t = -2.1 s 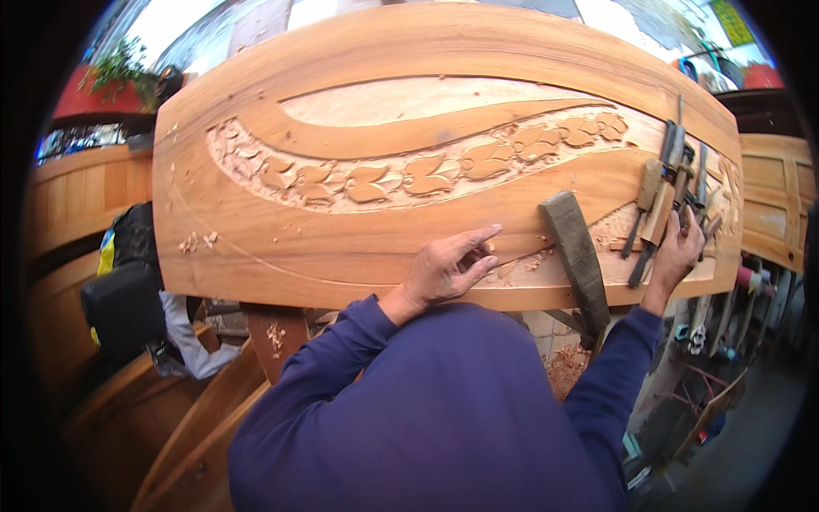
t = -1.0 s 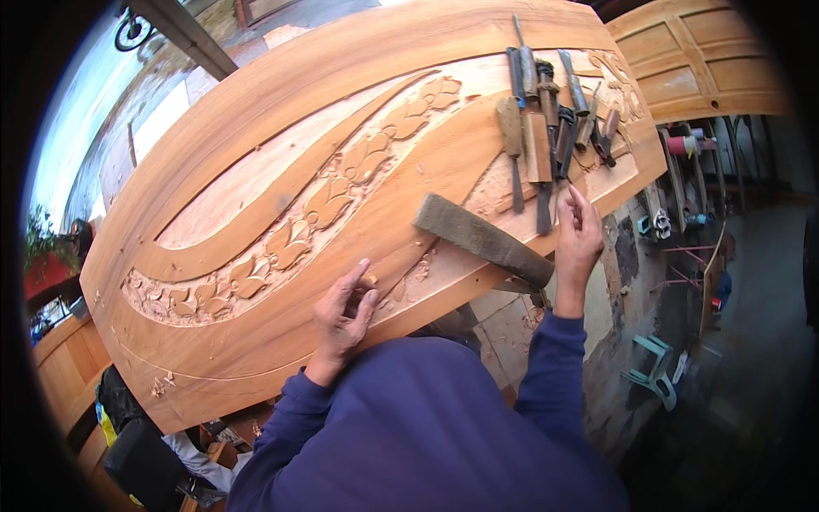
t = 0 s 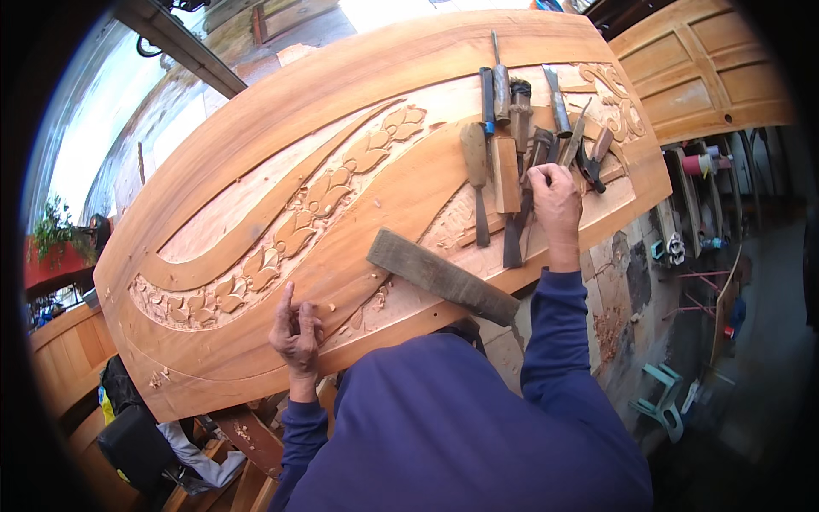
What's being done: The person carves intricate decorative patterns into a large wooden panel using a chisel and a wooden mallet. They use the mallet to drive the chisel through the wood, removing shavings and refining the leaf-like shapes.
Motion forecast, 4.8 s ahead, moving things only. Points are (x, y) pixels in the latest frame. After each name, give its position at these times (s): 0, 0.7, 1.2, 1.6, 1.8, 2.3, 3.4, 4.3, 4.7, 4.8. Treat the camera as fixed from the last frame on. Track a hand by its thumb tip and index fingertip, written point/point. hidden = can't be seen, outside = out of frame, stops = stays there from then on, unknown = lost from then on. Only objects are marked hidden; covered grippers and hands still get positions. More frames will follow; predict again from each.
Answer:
dark wooden block mallet: (442, 276) (442, 276) (442, 276) (448, 258) (488, 239) (460, 212) (423, 184) (401, 175) (422, 151) (401, 170)
chisel with mushroomed wooden handle: (537, 156) (539, 157) (354, 280) (341, 259) (330, 238) (328, 213) (320, 210) (313, 207) stops
left hand: (305, 306)/(288, 283) (297, 301)/(279, 280) (383, 290)/(371, 250) (395, 251)/(367, 222) (391, 230)/(359, 206) (380, 197)/(350, 189) (367, 190)/(340, 183) (356, 187)/(329, 181) stops
right hand: (533, 169)/(536, 171) (520, 156)/(520, 163) (395, 285)/(388, 273) (460, 284)/(459, 238) (487, 261)/(490, 230) (455, 255)/(466, 221) (422, 229)/(433, 167) (409, 217)/(415, 154) (412, 201)/(429, 143) (409, 213)/(412, 152)

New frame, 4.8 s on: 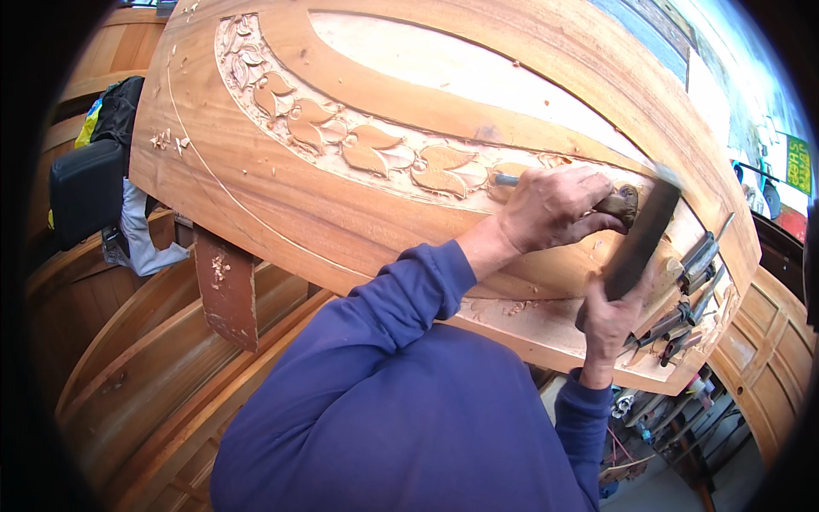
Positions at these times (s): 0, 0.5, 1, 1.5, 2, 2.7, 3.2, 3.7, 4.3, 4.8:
dark wooden block mallet: (636, 247) (650, 260) (654, 269) (646, 232) (652, 255) (629, 280) (629, 264) (605, 216) (274, 240) (205, 259)
chisel with mushroomed wooden handle: (569, 192) (573, 239) (569, 192) (568, 196) (567, 194) (379, 192) (414, 158) (418, 157) stops
left hand: (615, 231)/(604, 193) (616, 272)/(608, 241) (619, 231)/(608, 193) (605, 238)/(600, 186) (597, 236)/(594, 189) (399, 196)/(361, 161) (416, 149)/(392, 137) (425, 150)/(397, 134) (428, 152)/(395, 135) (443, 151)/(390, 127)
right hand: (605, 275)/(654, 248) (600, 287)/(657, 269) (610, 290)/(663, 274) (616, 278)/(668, 254) (600, 282)/(659, 266) (578, 308)/(636, 287) (571, 295)/(632, 263) (546, 262)/(614, 198) (360, 123)/(317, 121) (331, 107)/(255, 118)

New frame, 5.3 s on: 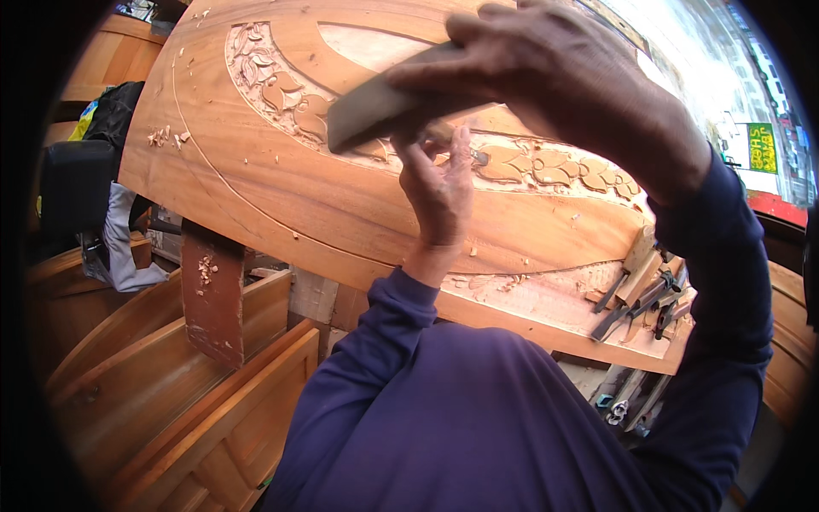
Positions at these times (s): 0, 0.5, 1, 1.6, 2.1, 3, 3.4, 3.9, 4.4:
dark wooden block mallet: (403, 100) (639, 156) (612, 192) (614, 91) (531, 50) (626, 301) (558, 341) (502, 297) (483, 326)
chisel with mushroomed wooden handle: (438, 143) (471, 166) (459, 106) (464, 103) (474, 94) (478, 251) (484, 227) (482, 218) (485, 229)
left hand: (463, 133)/(418, 108) (503, 138)/(505, 119) (486, 49)/(485, 67) (498, 56)/(494, 68) (513, 71)/(509, 68) (509, 277)/(514, 271) (496, 260)/(499, 257) (489, 254)/(496, 251) (492, 255)/(490, 245)
right hand: (463, 47)/(373, 36) (608, 202)/(639, 160) (581, 230)/(612, 197) (586, 53)/(620, 15) (589, 88)/(558, 23) (556, 313)/(607, 292) (499, 354)/(535, 347) (498, 318)/(546, 316) (495, 311)/(540, 307)

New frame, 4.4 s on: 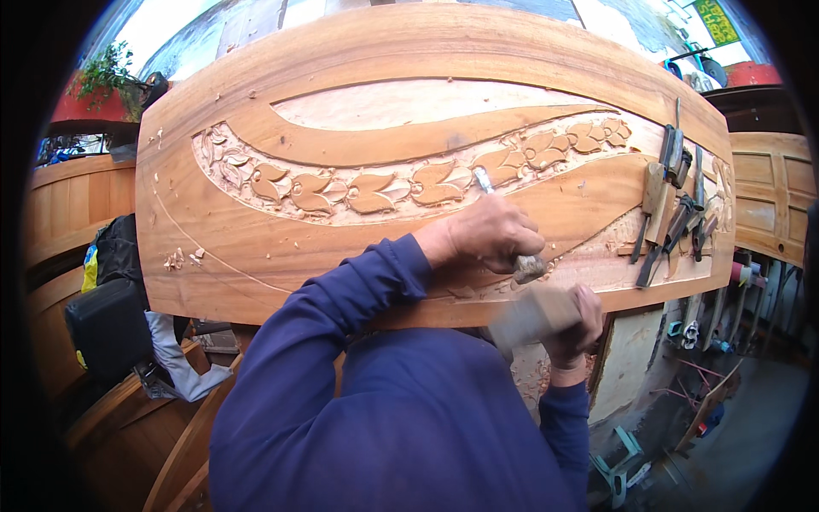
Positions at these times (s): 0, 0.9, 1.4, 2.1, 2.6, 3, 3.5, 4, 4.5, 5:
dark wooden block mallet: (535, 320) (598, 258) (646, 318) (660, 316) (664, 287) (642, 250) (685, 229) (655, 262) (651, 291) (649, 283)
chisel with mushroomed wooden handle: (507, 224) (446, 135) (568, 204) (617, 155) (623, 186) stops
black-handled chisel with blue collar: (667, 148) (667, 148) (667, 148) (667, 148) (682, 109) (566, 203) (564, 241) (545, 228) (549, 248) (567, 238)
left hand: (521, 254)/(517, 246) (465, 144)/(461, 124) (611, 196)/(598, 177) (661, 149)/(647, 139) (685, 127)/(677, 99) (584, 215)/(585, 186) (583, 255)/(573, 230) (577, 275)/(554, 245) (578, 289)/(552, 259) (597, 278)/(567, 247)
right hand: (542, 301)/(579, 285) (563, 282)/(613, 268) (622, 313)/(623, 307) (637, 322)/(637, 314) (633, 295)/(643, 289) (611, 274)/(620, 260) (604, 247)/(597, 242) (613, 288)/(617, 269) (615, 307)/(624, 288) (611, 300)/(620, 282)

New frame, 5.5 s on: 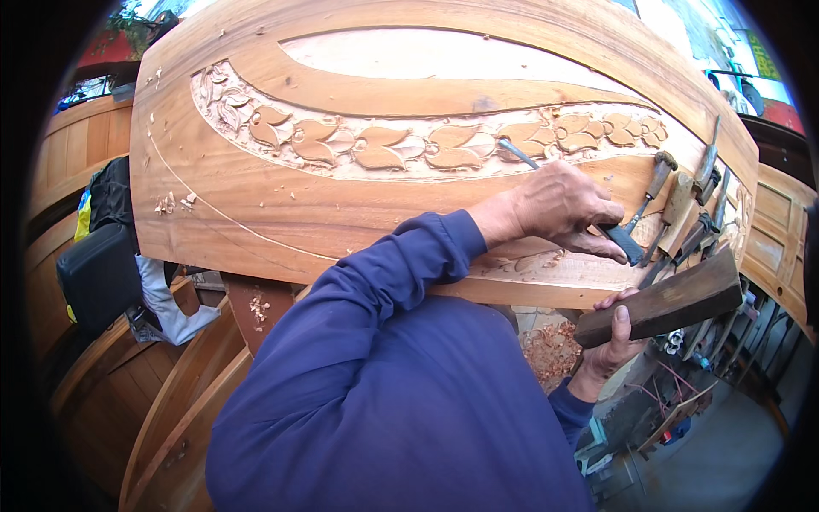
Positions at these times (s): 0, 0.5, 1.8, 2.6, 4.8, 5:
dark wooden block mallet: (662, 302) (682, 279) (685, 212) (726, 303) hidden hidden
black-handled chisel with blue collar: (589, 214) (597, 201) (618, 128) (612, 142) (525, 45) (527, 54)
left hand: (615, 260)/(595, 221) (628, 246)/(597, 203) (655, 154)/(641, 162) (647, 163)/(629, 162) (536, 4)/(540, 31) (541, 9)/(540, 36)
right hand: (623, 311)/(636, 289) (622, 288)/(658, 269) (634, 259)/(694, 234) (709, 297)/(735, 289) unknown

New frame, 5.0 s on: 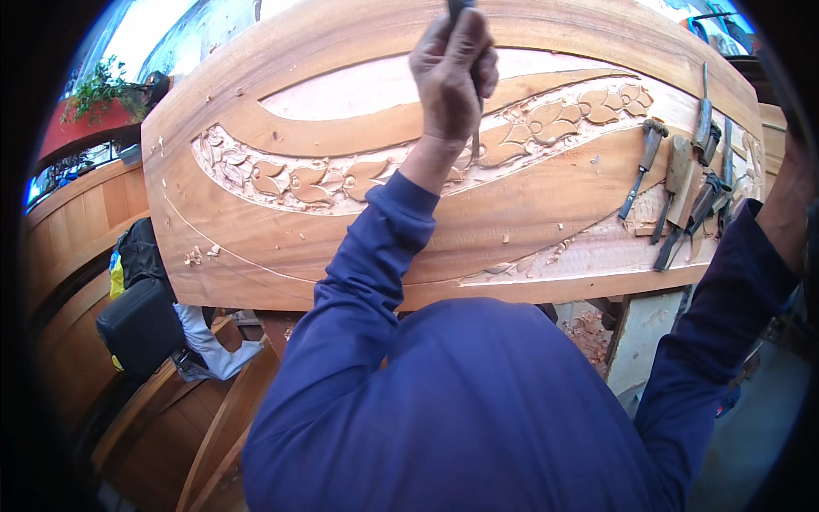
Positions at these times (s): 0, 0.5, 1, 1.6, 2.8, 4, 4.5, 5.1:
dark wooden block mallet: hidden (746, 87) (675, 99) (672, 129) (635, 30) (686, 17) (653, 151) (619, 199)
black-handled chisel with blue collar: (466, 64) (506, 73) (403, 87) (380, 111) (424, 88) (473, 61) (309, 151) (401, 172)
left hand: (464, 15)/(477, 40) (531, 64)/(535, 72) (366, 41)/(403, 52) (313, 80)/(354, 81) (452, 44)/(437, 67) (490, 33)/(504, 46) (248, 171)/(288, 111) (442, 125)/(437, 150)

